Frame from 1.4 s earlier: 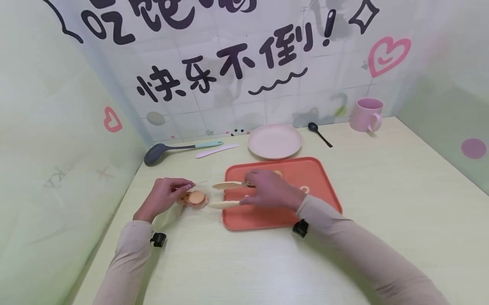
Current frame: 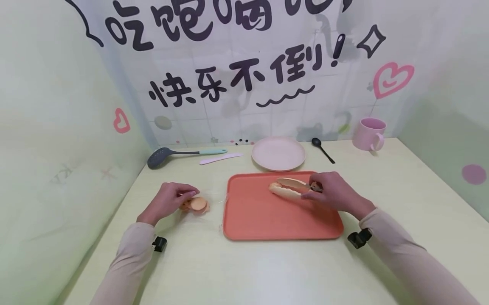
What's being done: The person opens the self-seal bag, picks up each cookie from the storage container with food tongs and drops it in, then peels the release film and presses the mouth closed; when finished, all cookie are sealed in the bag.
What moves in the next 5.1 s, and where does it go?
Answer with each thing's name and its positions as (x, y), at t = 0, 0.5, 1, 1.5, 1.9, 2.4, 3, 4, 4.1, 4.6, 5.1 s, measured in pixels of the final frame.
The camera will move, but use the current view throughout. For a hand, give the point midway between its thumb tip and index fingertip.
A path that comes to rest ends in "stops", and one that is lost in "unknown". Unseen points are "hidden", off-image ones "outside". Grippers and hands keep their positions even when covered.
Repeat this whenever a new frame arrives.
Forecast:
beige food tongs: (312, 190) (292, 193) (256, 205) (247, 207) (243, 204) (237, 203) (240, 207) (247, 212) (246, 211) (244, 206) (233, 204)
flower-shaped cookie: (274, 187) (252, 192) (216, 206) (210, 205) (208, 202) hidden hidden (209, 210) (209, 210) (204, 203) hidden
right hand: (309, 197) (290, 199) (255, 210) (244, 213) (243, 210) (237, 208) (240, 214) (243, 217) (242, 216) (240, 210) (228, 206)

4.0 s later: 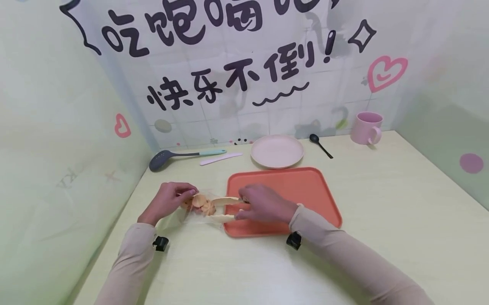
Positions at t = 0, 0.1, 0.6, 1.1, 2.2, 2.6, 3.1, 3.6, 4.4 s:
beige food tongs: (243, 208) (241, 207) (239, 202) (229, 201) (374, 184) (382, 191) stops
clear self-seal bag: (202, 207) (203, 207) (202, 207) (202, 204) (212, 211) (210, 210) (207, 207) stops
left hand: (196, 194) (197, 193) (198, 193) (198, 190) (224, 196) (228, 198) (221, 192) (207, 188) (214, 187)
right hand: (240, 213) (239, 213) (238, 207) (226, 204) (367, 186) (381, 191) (342, 178) (239, 198) (212, 184)

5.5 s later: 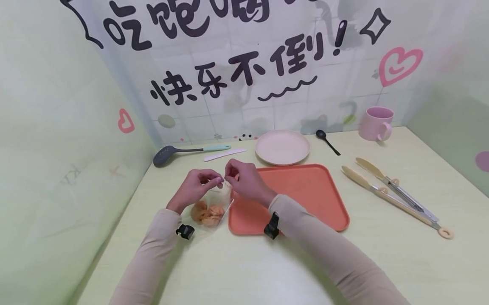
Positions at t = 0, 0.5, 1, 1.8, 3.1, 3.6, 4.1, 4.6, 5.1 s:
clear self-seal bag: (210, 206) (211, 206) (210, 206) (210, 204) (204, 203) (207, 204) (207, 198) (212, 196) (209, 193)
thin release film strip: (227, 180) hidden hidden (231, 176) (363, 191) (366, 197) (368, 204) stops
left hand: (223, 181) (222, 181) (222, 184) (212, 178) (194, 175) (196, 177) (197, 175) (200, 173) (195, 171)
right hand: (225, 177) (222, 184) (222, 184) (248, 167) (345, 172) (289, 173) (220, 186) (225, 184) (224, 176)

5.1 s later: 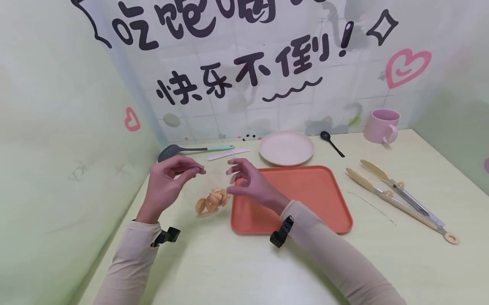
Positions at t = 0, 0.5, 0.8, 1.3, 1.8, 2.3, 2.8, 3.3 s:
clear self-seal bag: (213, 192) (213, 191) (215, 192) (220, 192) (226, 193) (217, 199) (200, 201) (198, 208)
left hand: (200, 170) (200, 171) (197, 168) (190, 172) (196, 179) (198, 179) (184, 181) (173, 184)
right hand: (228, 175) (225, 181) (231, 176) (239, 171) (248, 180) (229, 196) (200, 195) (218, 204)

